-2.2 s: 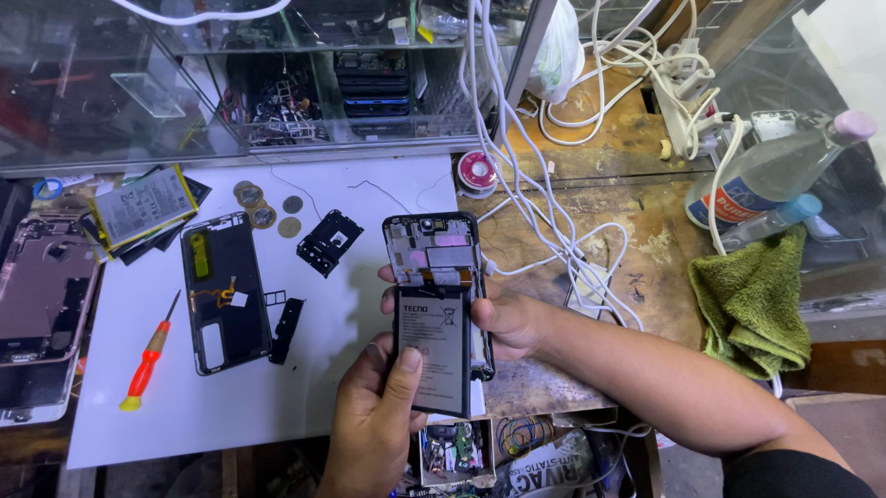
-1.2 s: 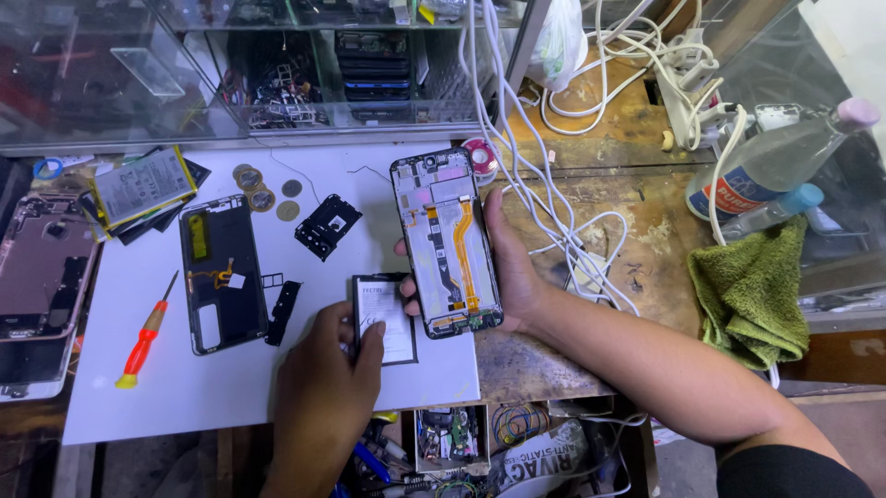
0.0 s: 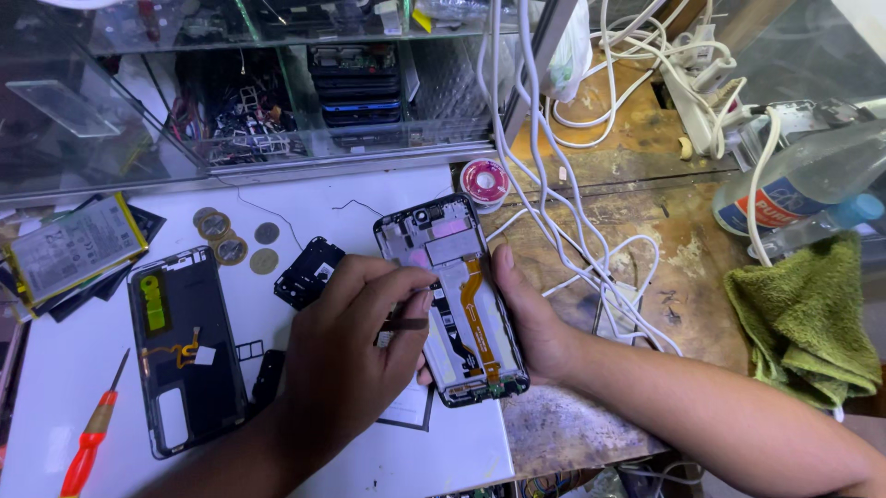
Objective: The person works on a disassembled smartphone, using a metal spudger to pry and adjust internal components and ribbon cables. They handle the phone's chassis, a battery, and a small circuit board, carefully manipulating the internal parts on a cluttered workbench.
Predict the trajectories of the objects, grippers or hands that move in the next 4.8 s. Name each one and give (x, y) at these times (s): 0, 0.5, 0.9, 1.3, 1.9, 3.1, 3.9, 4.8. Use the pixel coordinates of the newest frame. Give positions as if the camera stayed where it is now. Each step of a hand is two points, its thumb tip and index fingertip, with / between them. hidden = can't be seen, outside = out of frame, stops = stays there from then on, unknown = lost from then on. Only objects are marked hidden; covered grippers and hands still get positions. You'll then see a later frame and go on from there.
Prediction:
opened smartphone chassis: (453, 300) (448, 298) (446, 299) (442, 303) (440, 303) (440, 297) (456, 280) (483, 245)
metal spudger: (406, 324) (392, 317) (392, 328) (388, 309) (377, 312) (469, 414) hidden (474, 328)
small green circuit board: (498, 389) (498, 383) (497, 382) (498, 385) (501, 380) (508, 387) (507, 368) (521, 333)
left hand: (429, 301)/(425, 279) (417, 291)/(410, 281) (420, 298)/(411, 292) (438, 312)/(404, 271) (421, 292)/(403, 281) (482, 385)/(474, 369) (441, 397)/(457, 353) (455, 377)/(481, 331)
right hand: (512, 244)/(413, 294) (506, 243)/(409, 317) (502, 243)/(407, 310) (488, 249)/(406, 306) (486, 252)/(405, 327) (486, 262)/(426, 302) (511, 229)/(412, 269) (555, 217)/(441, 222)

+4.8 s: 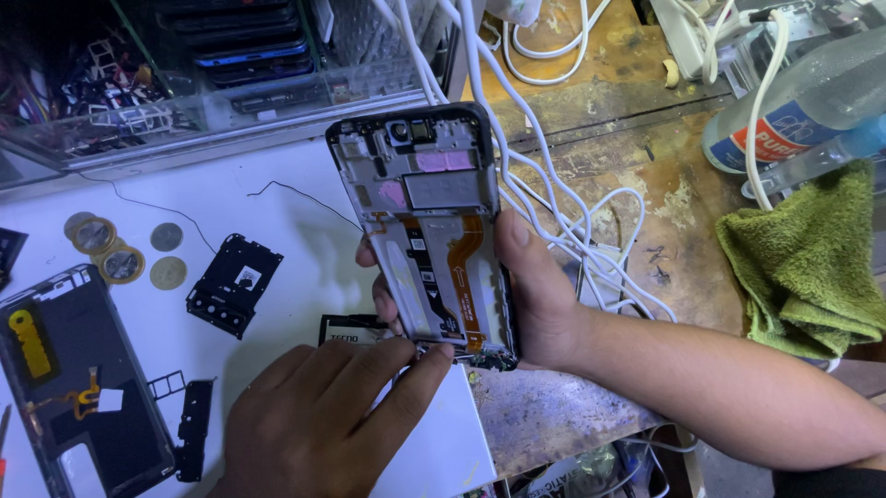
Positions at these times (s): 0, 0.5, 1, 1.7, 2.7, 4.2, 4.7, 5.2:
opened smartphone chassis: (429, 242) (429, 239) (429, 240) (416, 257) (409, 268) (435, 262) (431, 254) (441, 248)
metal spudger: (429, 342) (428, 343) (429, 341) hidden (458, 386) (424, 463) (415, 433) (408, 409)
small green circuit board: (485, 360) (479, 362) (479, 360) (471, 374) (475, 382) hidden (471, 383) (478, 374)
left hand: (408, 406)/(438, 347) (412, 400)/(437, 350) (407, 404)/(435, 350) (417, 399)/(430, 359) (426, 395)/(436, 367) (461, 423)/(457, 376) (438, 423)/(461, 400) (435, 431)/(459, 394)
right hand: (524, 208)/(377, 206) (513, 195)/(386, 198) (510, 198)/(391, 201) (475, 212)/(379, 218) (457, 197)/(363, 237) (502, 209)/(374, 253) (521, 228)/(373, 260) (527, 211)/(380, 255)

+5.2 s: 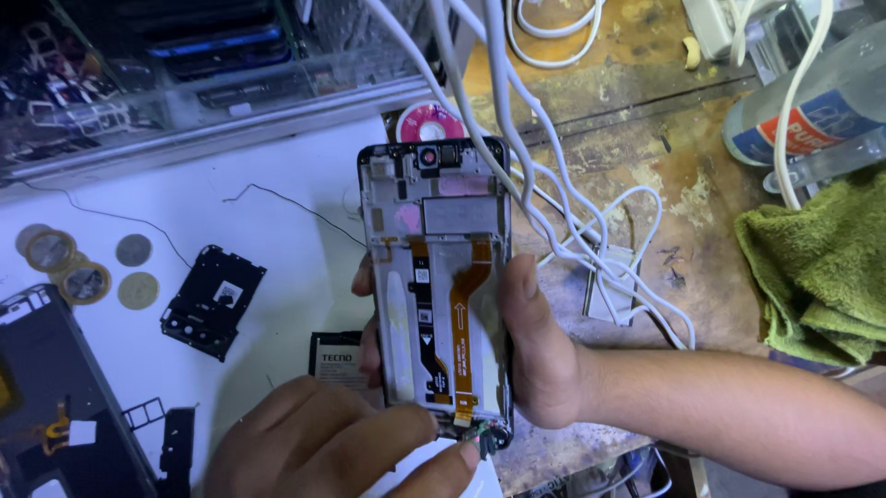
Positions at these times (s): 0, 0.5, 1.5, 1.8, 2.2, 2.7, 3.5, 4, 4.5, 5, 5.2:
opened smartphone chassis: (438, 289) (457, 288) (487, 250) (486, 253) (484, 255) (497, 248) (433, 288) (429, 296) (420, 299) (354, 329) (355, 316)
metal spudger: (404, 450) (399, 423) hidden hidden hidden hidden (454, 436) (453, 433) (449, 448) (271, 408) (285, 448)
small green circuit board: (480, 434) (465, 433) (451, 400) (453, 401) (442, 397) (439, 376) (452, 421) (460, 449) (422, 438) (389, 428) (370, 415)
left hand: (433, 485)/(460, 455) outside/(426, 472) (439, 453)/(451, 422) (439, 459)/(454, 428) (440, 444)/(443, 427) (438, 421)/(433, 414) (456, 463)/(449, 411) (449, 475)/(448, 420) (454, 477)/(447, 424) (274, 391)/(277, 344) (282, 390)/(274, 376)
right hand: (539, 259)/(369, 286) (548, 252)/(391, 264) (569, 239)/(414, 213) (562, 235)/(412, 214) (533, 282)/(406, 222) (532, 256)/(435, 218) (478, 234)/(380, 262) (478, 242)/(365, 279) (473, 238)/(368, 258) (388, 331)/(338, 294) (395, 407)/(330, 277)

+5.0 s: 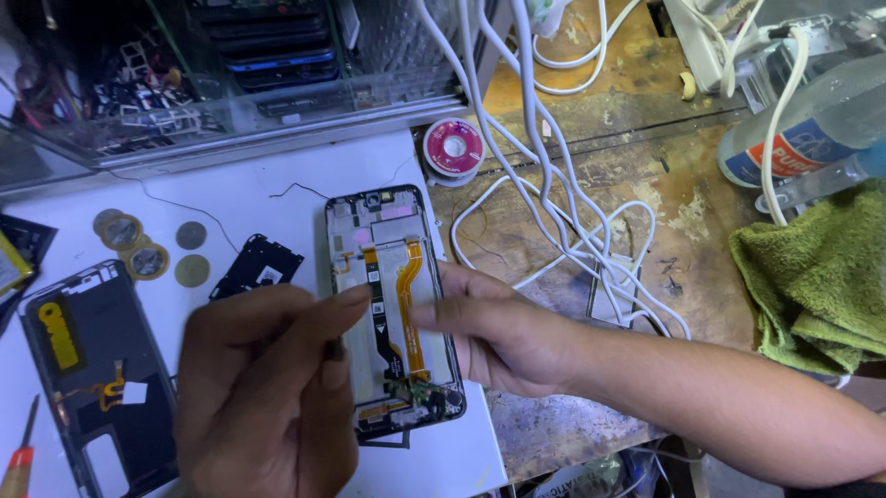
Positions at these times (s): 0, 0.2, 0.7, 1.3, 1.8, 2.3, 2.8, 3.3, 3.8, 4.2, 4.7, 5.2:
opened smartphone chassis: (392, 307) (394, 294) (387, 264) (377, 275) (375, 275) (375, 272) (377, 272) (374, 281) (371, 281) stops
metal spudger: (334, 349) (346, 378) (346, 374) (330, 423) (424, 368) (430, 377) (428, 377) (426, 373) (415, 379) (403, 372) (394, 376) (303, 456)
small green circuit board: (419, 394) (404, 379) (406, 355) (420, 324) (425, 329) (425, 329) (422, 326) (421, 333) (413, 332) stops
left hand: (335, 337)/(342, 296) (342, 336)/(343, 315) (347, 384)/(362, 267) (395, 390)/(390, 375) (393, 442)/(407, 402) (425, 411)/(401, 401) (417, 413)/(397, 398) (415, 418)/(401, 397) (411, 427)/(391, 421) (400, 429)/(376, 420) (394, 433)/(374, 408) (386, 403)/(361, 389)
right hand: (423, 306)/(377, 280) (428, 369)/(373, 263) (423, 365)/(386, 250) (425, 333)/(377, 256) (421, 326)/(375, 257) (420, 324)/(377, 256) (420, 316)/(378, 257) (421, 323)/(370, 269) (442, 331)/(366, 269) (437, 362)/(366, 272) (432, 366)/(371, 271) (451, 365)/(372, 260)

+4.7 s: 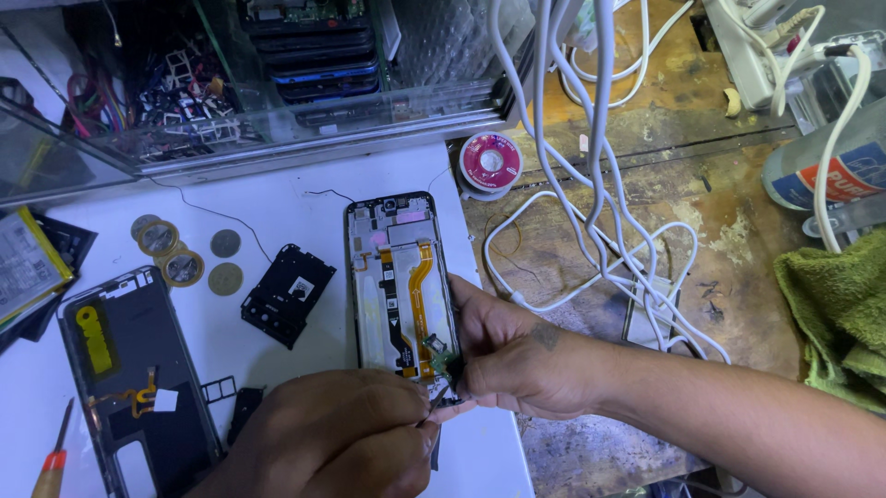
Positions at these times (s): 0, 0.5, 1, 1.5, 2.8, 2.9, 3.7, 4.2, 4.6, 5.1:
opened smartphone chassis: (403, 299) (398, 296) (398, 298) (399, 310) (334, 317) (331, 318) (334, 328) (342, 327) (374, 356) (406, 305)
metal spudger: (428, 412) outside (321, 410) (310, 339) (154, 281) (157, 281) (154, 288) (168, 275) (229, 273) (361, 410)
small green circuit board: (442, 358) (441, 356) (441, 355) (447, 376) (428, 374) (428, 373) (434, 393) (435, 391) (451, 424) (446, 388)
left hand: (427, 473)/(408, 449) (419, 440)/(396, 429) (382, 416)/(401, 391) (342, 322)/(334, 275) (212, 249)/(247, 226) (212, 251)/(245, 223) (215, 258)/(247, 229) (230, 250)/(261, 231) (281, 266)/(315, 251) (405, 392)/(401, 335)
right hand: (462, 393)/(399, 290) (482, 395)/(401, 278) (461, 395)/(393, 280) (461, 414)/(399, 284) (460, 392)/(428, 426) (466, 389)/(432, 426) (477, 413)/(433, 447) (491, 418)/(428, 427) (468, 368)/(376, 327) (499, 358)/(414, 268)

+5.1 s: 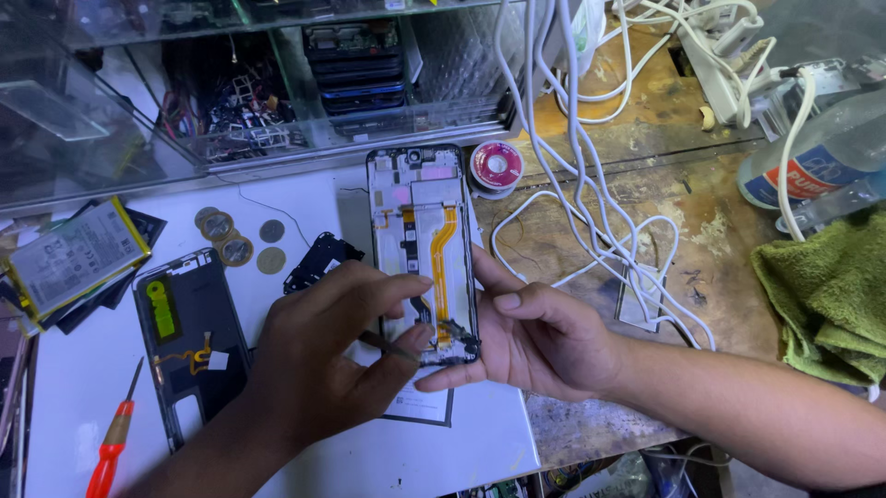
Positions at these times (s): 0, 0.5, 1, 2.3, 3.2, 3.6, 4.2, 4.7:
opened smartphone chassis: (424, 264) (430, 244) (431, 237) (428, 241) (457, 283) (444, 252) (427, 242) (423, 242)
metal spudger: (388, 346) (409, 376) (414, 384) (405, 408) hidden hidden (369, 345) (363, 356)
small green circuit board: (458, 335) (457, 342) (457, 339) (461, 346) (469, 377) (473, 366) (492, 351) (465, 357)
left hand: (424, 335)/(421, 281) (436, 365)/(429, 344) (436, 369)/(432, 342) (445, 373)/(435, 353) (402, 451)/(389, 448) (391, 411)/(385, 417) (419, 344)/(382, 317) (417, 338)/(385, 337)
right hand: (504, 301)/(430, 240) (513, 318)/(437, 227) (514, 318)/(439, 228) (489, 320)/(440, 242) (516, 357)/(461, 324) (505, 331)/(443, 272) (496, 343)/(433, 248) (479, 346)/(427, 252)

